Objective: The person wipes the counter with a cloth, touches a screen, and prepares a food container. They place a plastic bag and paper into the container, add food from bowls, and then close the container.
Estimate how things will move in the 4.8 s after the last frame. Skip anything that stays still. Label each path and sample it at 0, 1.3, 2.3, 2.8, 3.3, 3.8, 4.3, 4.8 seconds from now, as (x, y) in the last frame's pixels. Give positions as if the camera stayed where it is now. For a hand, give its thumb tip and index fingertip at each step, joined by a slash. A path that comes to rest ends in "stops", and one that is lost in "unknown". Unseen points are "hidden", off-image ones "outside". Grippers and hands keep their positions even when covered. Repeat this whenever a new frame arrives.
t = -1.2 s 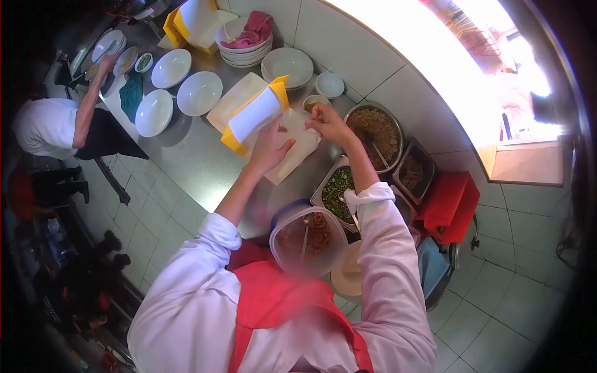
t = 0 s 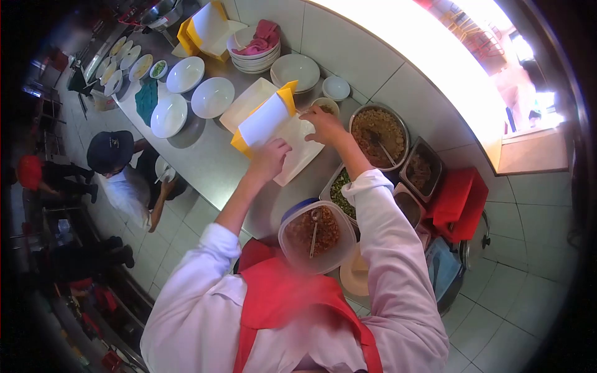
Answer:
small clear plastic bag: hidden hidden (286, 151) (277, 164) stops
metal tongs: (436, 270) (436, 270) (436, 270) (436, 270) (436, 270) (427, 270) (438, 283) (409, 260)
left hand: (283, 154)/(289, 150) (283, 185)/(281, 180) (277, 182)/(271, 173) (279, 184)/(252, 161) (280, 185)/(256, 163) stops
right hand: (307, 139)/(301, 116) (390, 235)/(392, 237) (286, 154)/(280, 153) (368, 181)/(370, 167) (404, 226)/(409, 225) (424, 285)/(438, 276) (437, 295)/(443, 294) (421, 270)/(418, 264)

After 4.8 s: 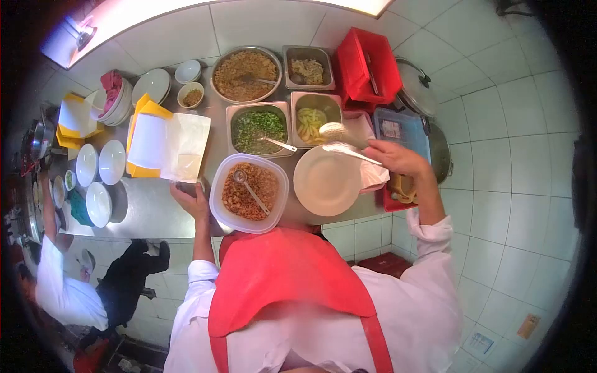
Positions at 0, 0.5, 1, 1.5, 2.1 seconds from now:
metal tongs: (353, 146) (319, 122) (332, 117) (205, 127) (309, 105)
right hand: (369, 146)/(364, 143) (330, 128)/(337, 119) (343, 127)/(345, 117) (225, 128)/(216, 113) (316, 122)/(324, 103)

